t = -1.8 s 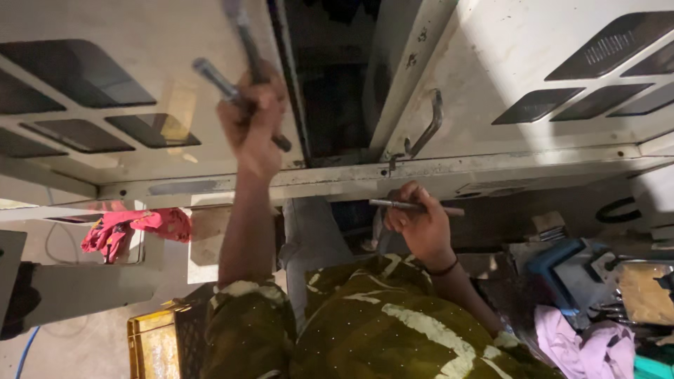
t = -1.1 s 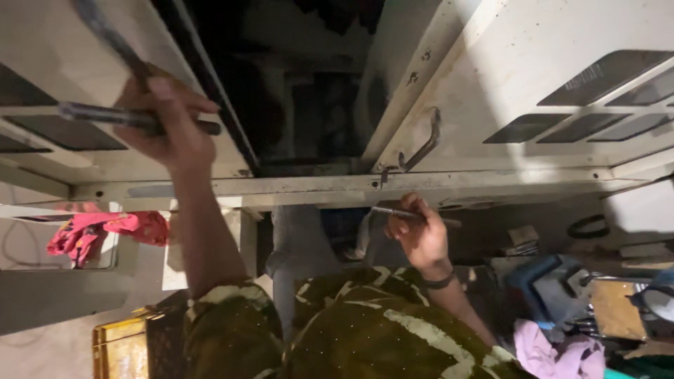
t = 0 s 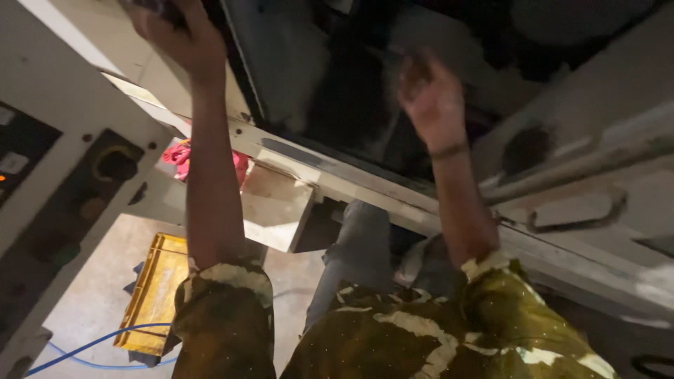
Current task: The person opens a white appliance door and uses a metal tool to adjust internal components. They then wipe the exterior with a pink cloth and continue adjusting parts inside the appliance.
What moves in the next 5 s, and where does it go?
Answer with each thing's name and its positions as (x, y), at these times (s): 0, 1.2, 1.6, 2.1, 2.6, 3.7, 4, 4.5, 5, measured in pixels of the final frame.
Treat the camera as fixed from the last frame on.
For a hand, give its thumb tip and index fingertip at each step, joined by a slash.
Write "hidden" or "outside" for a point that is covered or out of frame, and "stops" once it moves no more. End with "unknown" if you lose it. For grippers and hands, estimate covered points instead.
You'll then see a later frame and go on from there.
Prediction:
white sliding door with long handle: (121, 47) (112, 47) (106, 55) (102, 51) (102, 50) (85, 48) (89, 55) (124, 48) hidden
dark metal rod with shiny end: (153, 5) (153, 6) (165, 23) (168, 24) (161, 18) (140, 23) (134, 31) (162, 13) hidden
slim steel rod: (413, 72) (383, 33) (380, 37) (375, 41) hidden hidden hidden hidden hidden
steel rod with machined tip: hidden hidden hidden hidden hidden (382, 34) (385, 33) (411, 64) (649, 254)
left hand: outside/(179, 3) outside/(194, 17) outside/(196, 22) outside/(201, 6) outside outside (154, 5)/outside outside unknown
right hand: (441, 70)/(426, 60) outside/(412, 3) outside/(411, 0) outside outside/(388, 12) outside/(389, 15) outside/(391, 16) (430, 23)/(415, 29) outside/(666, 225)

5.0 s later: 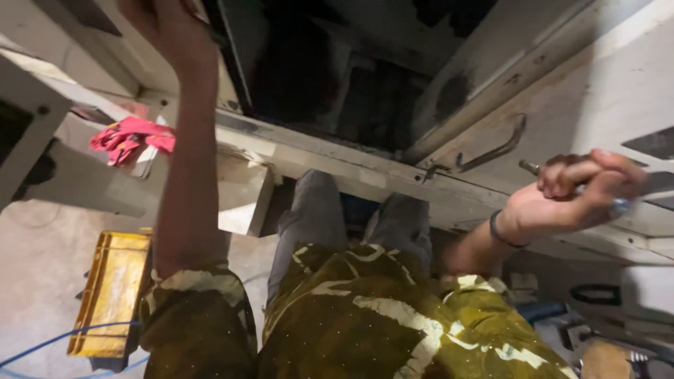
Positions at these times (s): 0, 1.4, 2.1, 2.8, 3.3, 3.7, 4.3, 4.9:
white sliding door with long handle: hidden (373, 36) (332, 78) stops
white sliding door with short handle: (606, 121) outside outside outside outside outside outside outside
dark metal rod with shiny end: hidden (505, 137) (614, 143) (583, 105) (620, 101) (575, 53) (581, 34) (587, 19)
steel rod with machined tip: (574, 186) (609, 213) outside outside outside outside outside outside
right hand: (607, 170)/(587, 157) outside/(615, 194) outside outside outside outside outside outside

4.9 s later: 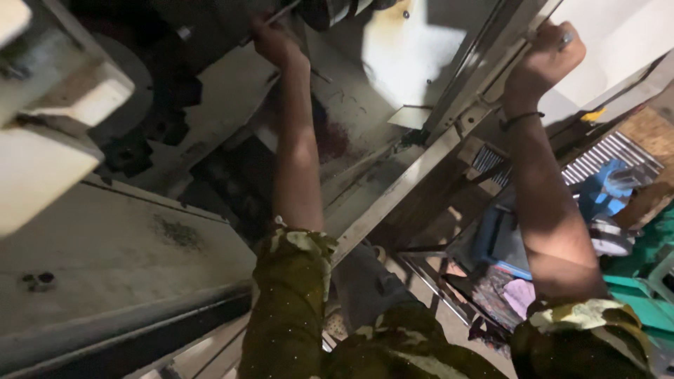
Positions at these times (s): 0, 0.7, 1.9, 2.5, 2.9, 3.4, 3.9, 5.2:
white sliding door with short handle: (611, 42) (612, 37) (602, 33) (588, 29) (588, 29) (588, 27) (585, 16) outside
steel rod with machined tip: (563, 41) (563, 37) (559, 31) (556, 25) (554, 26) (557, 17) (553, 10) (383, 163)
left hand: (255, 19)/(273, 13) (263, 13)/(288, 26) (283, 38)/(274, 24) (283, 37)/(269, 21) (285, 38)/(267, 19) (279, 38)/(264, 17) (280, 33)/(260, 12) outside
right hand: (564, 22)/(550, 52) (560, 20)/(542, 47) (551, 19)/(539, 27) (547, 12)/(534, 18) (547, 11)/(533, 19) (549, 6)/(534, 16) (544, 0)/(527, 16) (365, 148)/(359, 169)

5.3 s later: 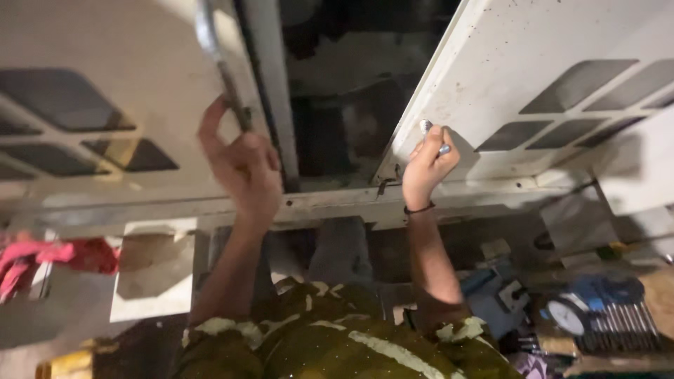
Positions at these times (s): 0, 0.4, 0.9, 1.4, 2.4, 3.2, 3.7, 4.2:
white sliding door with long handle: (116, 105) (119, 134) (134, 125) (149, 130) stops
white sliding door with short handle: (542, 79) (451, 102) (433, 100) (400, 120) stops
steel rod with machined tip: (442, 149) (370, 157) (357, 163) (353, 173) outside (162, 254) (349, 215) (402, 199)
steel rod with polished end: hidden hidden hidden hidden hidden (71, 285) (299, 184) (380, 172)
left hand: (241, 149)/(225, 121) (238, 123)/(262, 111) (298, 131)/(318, 134) (300, 145)/(311, 121) outside outside/(15, 246) (235, 186)/(262, 133) (355, 184)/(360, 151)
right hand: (437, 128)/(420, 146) (363, 133)/(352, 150) (348, 138)/(338, 146) (351, 149)/(354, 143) outside (127, 262)/(124, 262) (331, 188)/(321, 196) (402, 180)/(377, 179)

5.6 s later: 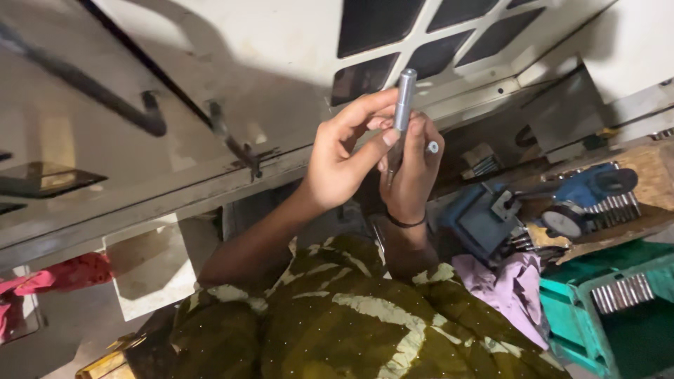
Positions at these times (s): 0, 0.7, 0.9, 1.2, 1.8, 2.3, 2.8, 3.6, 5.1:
steel rod with machined tip: (430, 148) (428, 148) (426, 149) (423, 149) (427, 152) (429, 155) (424, 161) (425, 165) (435, 163)
left hand: (392, 134)/(400, 89) (396, 134)/(399, 97) (395, 135)/(399, 101) (393, 134)/(396, 99) (386, 130)/(393, 111) (387, 138)/(389, 120) (386, 145)/(385, 123) (392, 148)/(387, 131) (378, 141)/(376, 132)
right hand: (423, 121)/(388, 123) (420, 121)/(392, 118) (418, 122)/(390, 116) (413, 124)/(388, 119) (420, 125)/(396, 143) (418, 126)/(396, 141) (413, 130)/(398, 138) (412, 132)/(405, 134) (398, 136)/(420, 125)

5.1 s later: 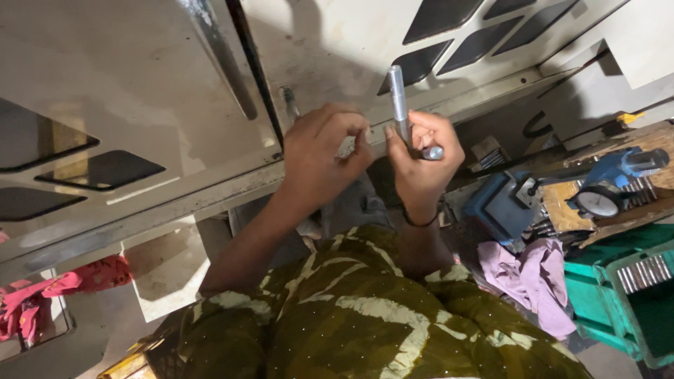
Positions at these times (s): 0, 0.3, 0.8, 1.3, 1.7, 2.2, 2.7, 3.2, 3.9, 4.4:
steel rod with machined tip: (429, 154) (435, 155) (457, 172) (437, 183) (420, 198) (459, 246) (506, 261) (520, 239) (539, 235) (540, 233)
steel rod with polished end: (402, 116) (407, 115) (430, 127) (410, 149) (402, 175) (432, 227) (422, 260) stops
left hand: (366, 135)/(361, 126) (366, 134)/(359, 127) (396, 150)/(398, 131) (401, 163)/(413, 137) (387, 181)/(396, 170) (419, 229)/(427, 237) (426, 252)/(429, 254) (423, 250)/(424, 253) (424, 249)/(426, 252) (429, 249)/(431, 252)
right hand: (389, 128)/(410, 116) (395, 129)/(417, 118) (416, 138)/(439, 131) (403, 162)/(420, 148) (401, 187)/(411, 174) (447, 238)/(448, 231) (504, 243)/(489, 245) (517, 250)/(512, 240) (524, 239)/(531, 234) (531, 234)/(550, 228)

